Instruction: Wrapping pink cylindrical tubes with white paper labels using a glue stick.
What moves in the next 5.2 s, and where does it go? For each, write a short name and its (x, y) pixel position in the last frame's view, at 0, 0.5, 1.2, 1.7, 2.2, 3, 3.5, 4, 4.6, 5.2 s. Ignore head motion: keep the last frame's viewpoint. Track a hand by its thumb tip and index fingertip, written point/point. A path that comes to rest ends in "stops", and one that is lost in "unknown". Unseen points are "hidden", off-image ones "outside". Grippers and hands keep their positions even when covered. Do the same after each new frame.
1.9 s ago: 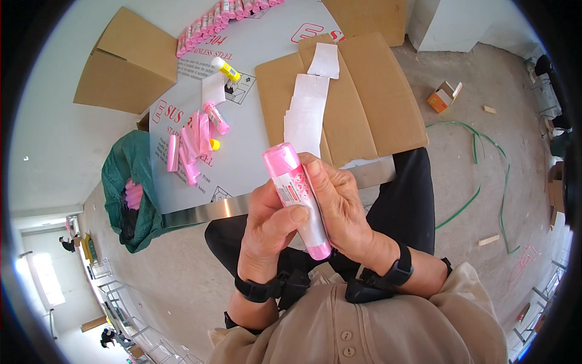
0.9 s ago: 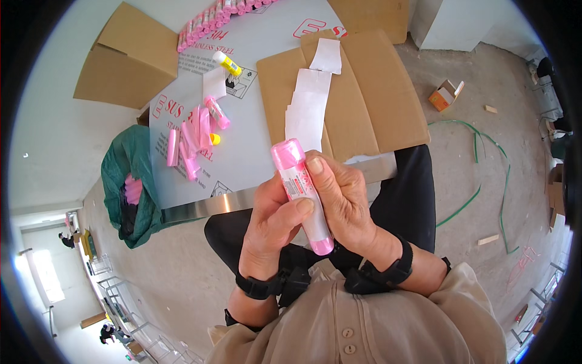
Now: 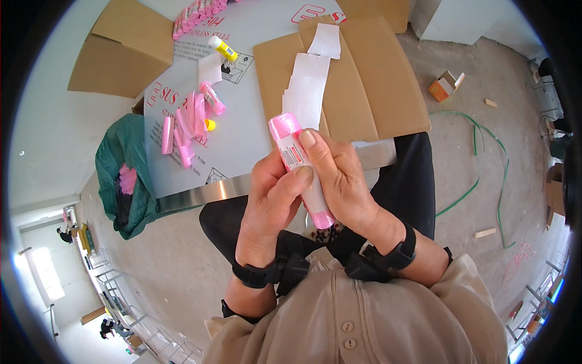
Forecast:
pink roll with white label: (301, 171) (285, 152) (294, 178) (287, 174) (293, 165) (294, 161) (288, 149) (287, 144) (288, 123) (246, 27)
left hand: (303, 166)/(316, 148) (288, 152)/(298, 140) (293, 210)/(291, 149) (286, 196)/(275, 171) (301, 165)/(267, 136) (281, 150)/(266, 129) (290, 146)/(287, 131) (291, 139)/(288, 129) (304, 133)/(302, 127) (254, 35)/(244, 35)
right hand: (306, 134)/(290, 154) (288, 191)/(298, 132) (325, 195)/(315, 157) (337, 184)/(320, 151) (311, 167)/(306, 165) (312, 176)/(308, 160) (314, 161)/(305, 170) (308, 169)/(307, 169) (309, 151)/(305, 152) (323, 155)/(319, 153)

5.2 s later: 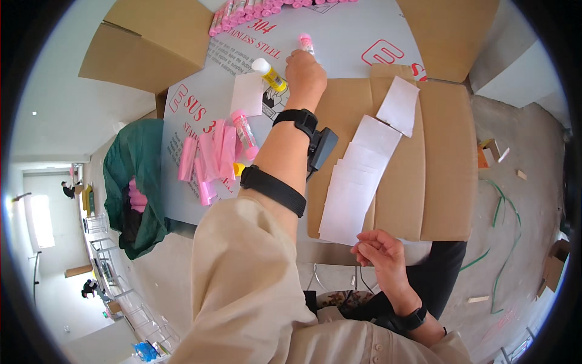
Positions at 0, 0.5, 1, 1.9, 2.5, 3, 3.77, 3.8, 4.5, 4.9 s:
pink roll with white label: (245, 133) (247, 128) (306, 127) (334, 54) stops
unlabeled pink plastic roll: (186, 158) (186, 158) (186, 158) (186, 158) (186, 158) (195, 148) (273, 280) (272, 284) (299, 288) (341, 310)
left hand: (315, 62)/(302, 57) (259, 139)/(243, 138) (301, 136)/(309, 131) (278, 121)/(275, 114) (225, 143)/(218, 146) (196, 156)/(191, 150) (275, 285)/(276, 251) (277, 287)/(277, 253) (306, 284)/(298, 272) (333, 303)/(328, 300)
right hand: (362, 244)/(359, 238) (354, 248)/(351, 243) (358, 248)/(355, 242) (361, 250)/(359, 245) (342, 261)/(339, 256) (342, 259)/(339, 254) (287, 273)/(288, 248) (289, 277)/(291, 253) (330, 274)/(334, 259) (339, 303)/(333, 292)

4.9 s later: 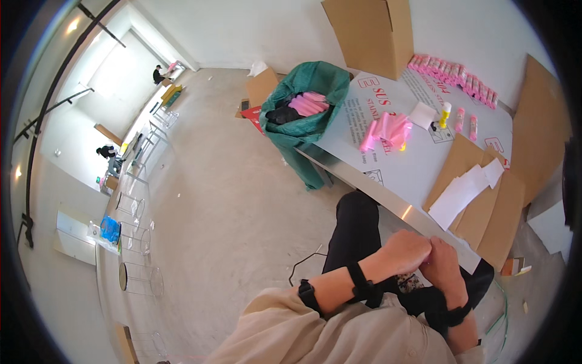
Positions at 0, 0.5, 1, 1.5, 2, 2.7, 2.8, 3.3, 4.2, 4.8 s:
left hand: (419, 256)/(416, 252) (423, 251)/(422, 248) (424, 252)/(423, 251) (425, 252)/(427, 245) (424, 256)/(421, 253) (424, 253)/(423, 249) (426, 252)/(426, 247) (418, 250)/(416, 246) (418, 244)/(415, 240) (418, 245)/(417, 241)
right hand: (423, 257)/(424, 246) (427, 259)/(432, 255) (429, 250)/(435, 248) (427, 257)/(429, 255) (431, 256)/(434, 251) (431, 253)/(436, 250) (420, 262)/(424, 263) (421, 255)/(426, 253) (426, 241)/(427, 240) (416, 251)/(420, 252)

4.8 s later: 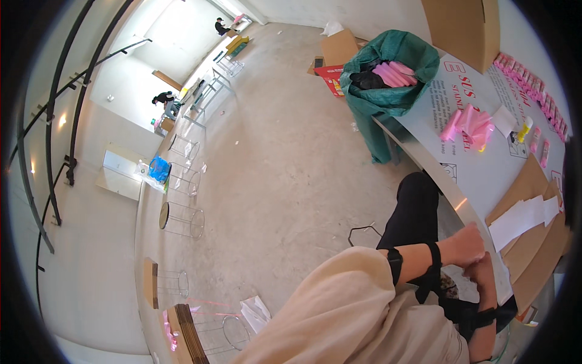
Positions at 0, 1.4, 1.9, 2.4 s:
left hand: (469, 260)/(469, 254) (495, 231)/(496, 230) (496, 252)/(492, 249) (500, 247)/(493, 248)
right hand: (465, 265)/(467, 267) (481, 281)/(484, 281) (476, 268)/(479, 271) (502, 265)/(480, 279)

